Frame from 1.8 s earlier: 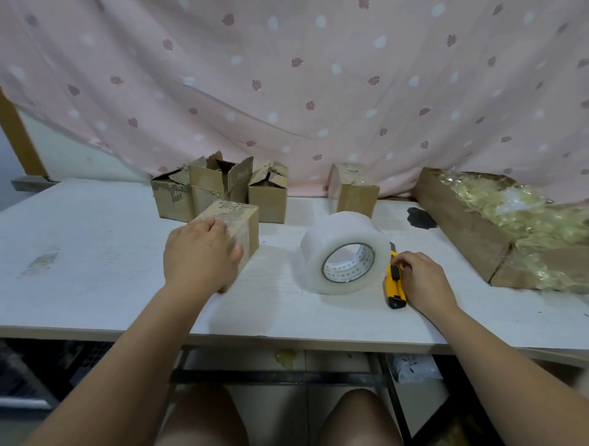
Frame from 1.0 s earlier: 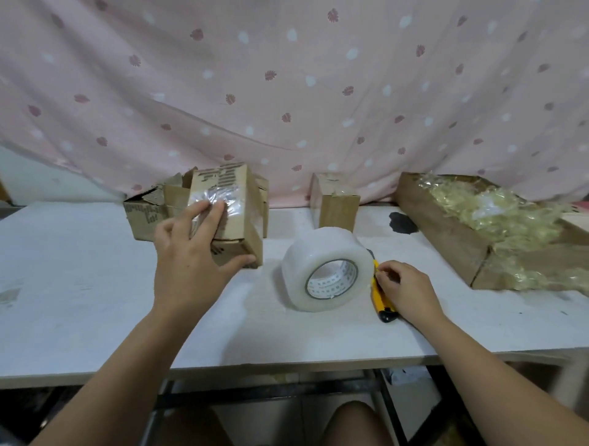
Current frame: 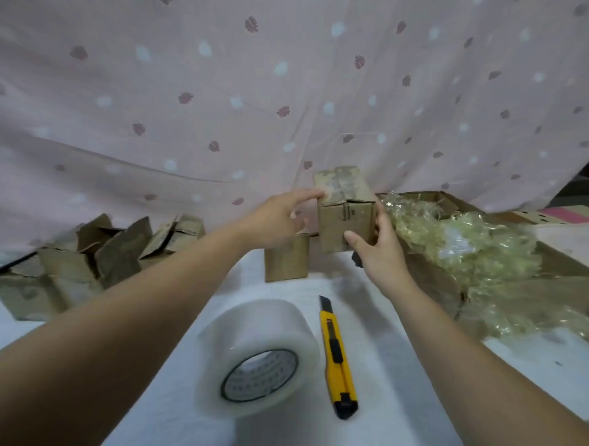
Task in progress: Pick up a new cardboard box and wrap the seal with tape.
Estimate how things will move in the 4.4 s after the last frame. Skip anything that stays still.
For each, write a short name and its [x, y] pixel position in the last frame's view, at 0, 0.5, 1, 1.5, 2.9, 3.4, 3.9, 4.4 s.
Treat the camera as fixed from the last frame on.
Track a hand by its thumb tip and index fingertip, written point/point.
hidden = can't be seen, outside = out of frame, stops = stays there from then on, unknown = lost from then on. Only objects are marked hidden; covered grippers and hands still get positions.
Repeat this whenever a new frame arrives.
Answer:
small taped cardboard box: [345, 210] [322, 240] [321, 238] stops
small cardboard box with worn flaps: [173, 244] [173, 244] [173, 244] [167, 260] [94, 352] [94, 363] [96, 362] [97, 358]
roll of clear packing tape: [257, 359] [257, 359] [257, 359] [257, 359] [257, 359] [252, 356] [223, 333] [228, 335]
left hand: [303, 218]/[321, 190] [281, 245]/[305, 222] [280, 244]/[291, 216] [218, 233]/[195, 215] [137, 395]/[112, 354] [136, 398]/[114, 357] [140, 399]/[112, 358] [139, 406]/[113, 359]
right hand: [346, 233]/[366, 193] [326, 257]/[337, 229] [331, 259]/[345, 227] [279, 228]/[269, 227] [281, 363]/[301, 318] [270, 345]/[281, 349] [224, 348]/[231, 346] [205, 363]/[210, 353]

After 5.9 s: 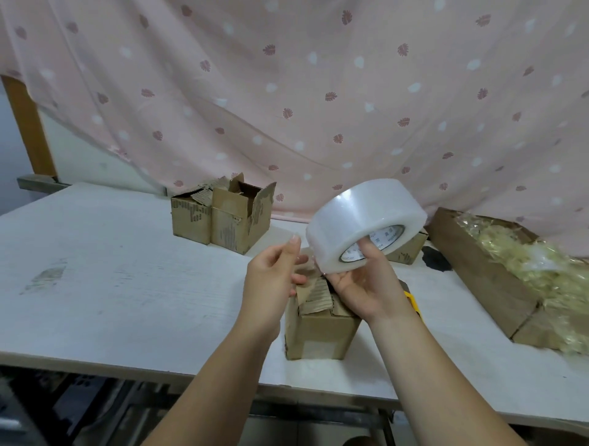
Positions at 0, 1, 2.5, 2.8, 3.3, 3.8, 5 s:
roll of clear packing tape: [366, 226] [358, 230] [345, 233] [345, 233] [346, 232] [349, 231] [353, 233]
left hand: [296, 236]/[303, 247] [280, 268]/[295, 269] [284, 281]/[295, 277] [281, 272]/[295, 282] [277, 265]/[288, 286] [281, 273]/[291, 265] [348, 294]/[349, 261]
right hand: [349, 226]/[332, 221] [352, 225]/[331, 226] [347, 227]/[330, 225] [348, 227]/[331, 225] [351, 227]/[332, 225] [352, 226]/[334, 226] [351, 237]/[351, 223]

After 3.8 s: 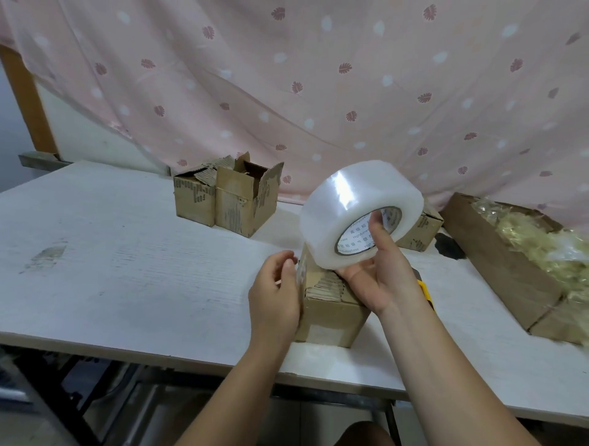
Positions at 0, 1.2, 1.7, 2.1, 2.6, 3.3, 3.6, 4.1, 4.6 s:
small cardboard box with worn flaps: [329, 303] [333, 302] [344, 304] [346, 302] [347, 296] [348, 297] [348, 296] [350, 298] [344, 287]
roll of clear packing tape: [362, 215] [367, 217] [383, 221] [383, 218] [419, 237] [426, 249] [436, 269] [422, 275] [428, 269]
left hand: [288, 259]/[299, 250] [360, 282]/[362, 247] [375, 281]/[361, 244] [367, 284]/[357, 243] [366, 285]/[355, 241] [367, 283]/[354, 243] [364, 282]/[354, 243] [364, 278]/[356, 233] [387, 295]/[375, 245]
right hand: [366, 209]/[346, 209] [364, 221]/[364, 207] [378, 218]/[374, 214] [379, 219]/[373, 213] [409, 234]/[404, 237] [419, 247]/[422, 252] [422, 275]/[433, 272] [426, 279]/[441, 268] [439, 268]/[451, 262]

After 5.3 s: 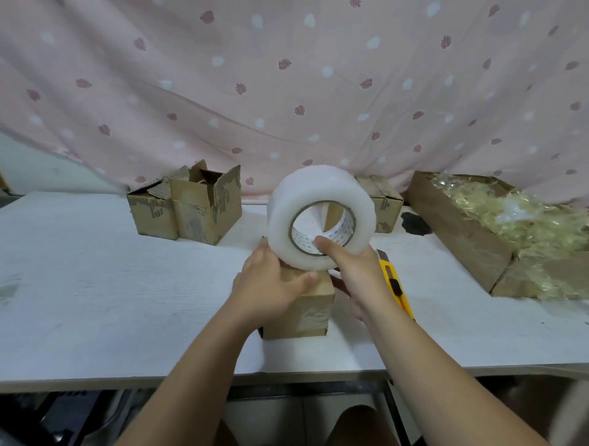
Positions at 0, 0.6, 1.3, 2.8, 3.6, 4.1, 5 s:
small cardboard box with worn flaps: [297, 292] [297, 287] [297, 287] [260, 290] [259, 283] [258, 283] [286, 286]
roll of clear packing tape: [321, 218] [368, 231] [370, 256] [268, 210] [341, 253] [336, 258] [325, 214]
left hand: [317, 267]/[290, 239] [311, 268]/[277, 229] [306, 266]/[265, 230] [256, 259]/[242, 229] [254, 258]/[244, 222] [311, 262]/[273, 230] [271, 252]/[256, 229]
right hand: [313, 239]/[321, 228] [369, 250]/[375, 238] [376, 266]/[390, 254] [279, 235]/[289, 215] [355, 264]/[357, 244] [350, 266]/[353, 247] [335, 200]/[345, 179]

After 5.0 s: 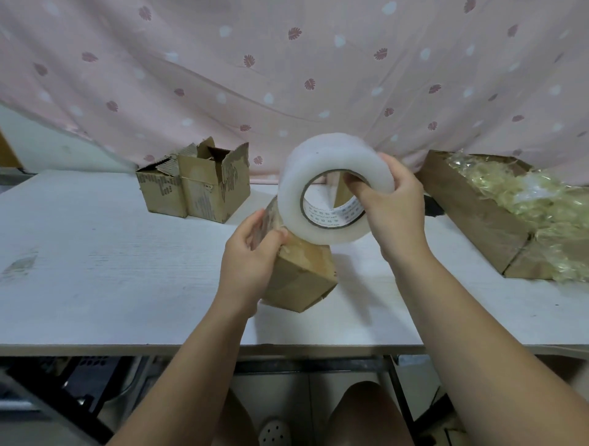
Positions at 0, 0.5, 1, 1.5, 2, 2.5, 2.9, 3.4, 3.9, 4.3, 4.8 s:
small cardboard box with worn flaps: [294, 262] [286, 274] [284, 274] [285, 267] [286, 267] [279, 263] [298, 264] [298, 277] [298, 269] stops
roll of clear packing tape: [335, 189] [283, 194] [305, 193] [365, 219] [364, 242] [360, 243] [341, 192] [291, 193] [329, 190] [357, 193] [363, 196]
left hand: [279, 228]/[265, 205] [286, 243]/[265, 212] [275, 249]/[271, 211] [275, 248]/[272, 214] [271, 242]/[280, 224] [315, 254]/[292, 220] [293, 237]/[274, 212] [312, 248]/[290, 223] [296, 250]/[293, 222] [296, 253]/[300, 225] [299, 255]/[304, 225]
right hand: [346, 175]/[356, 152] [288, 212]/[302, 198] [316, 214]/[317, 197] [378, 233]/[378, 210] [376, 255]/[379, 238] [371, 248]/[382, 236] [358, 187]/[381, 166] [305, 215]/[321, 208] [337, 212]/[345, 191] [368, 200]/[385, 185] [377, 201]/[389, 188]

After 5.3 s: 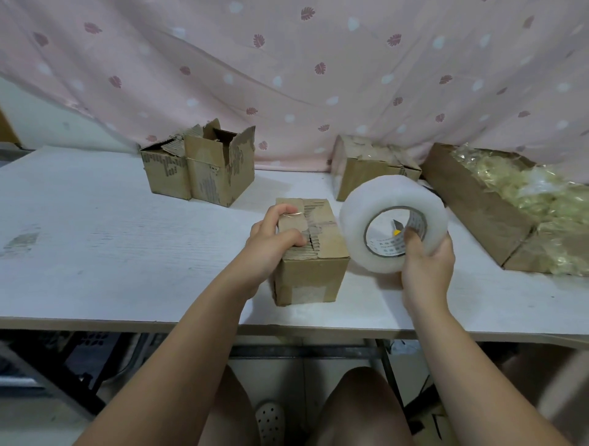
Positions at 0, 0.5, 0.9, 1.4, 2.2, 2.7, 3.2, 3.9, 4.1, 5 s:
small cardboard box with worn flaps: [310, 252] [307, 251] [299, 246] [305, 255] [296, 262] [298, 258] [298, 258] [307, 247] [302, 250] [283, 262]
roll of clear packing tape: [394, 223] [385, 217] [381, 204] [337, 176] [325, 180] [377, 198] [379, 233] [382, 199] [360, 186] [293, 177]
left hand: [307, 238]/[309, 208] [336, 223]/[322, 229] [336, 228]/[308, 191] [282, 221]/[290, 200] [283, 240]/[280, 211] [288, 241]/[285, 213] [283, 235]/[292, 215] [327, 223]/[299, 196] [302, 216]/[281, 199] [282, 235]/[278, 199]
right hand: [406, 225]/[417, 219] [400, 220]/[414, 204] [396, 200]/[407, 185] [336, 194]/[348, 184] [339, 198]/[339, 187] [391, 206]/[394, 194] [395, 239]/[399, 223] [396, 201]/[408, 175] [374, 179]/[392, 155] [301, 201]/[307, 186]

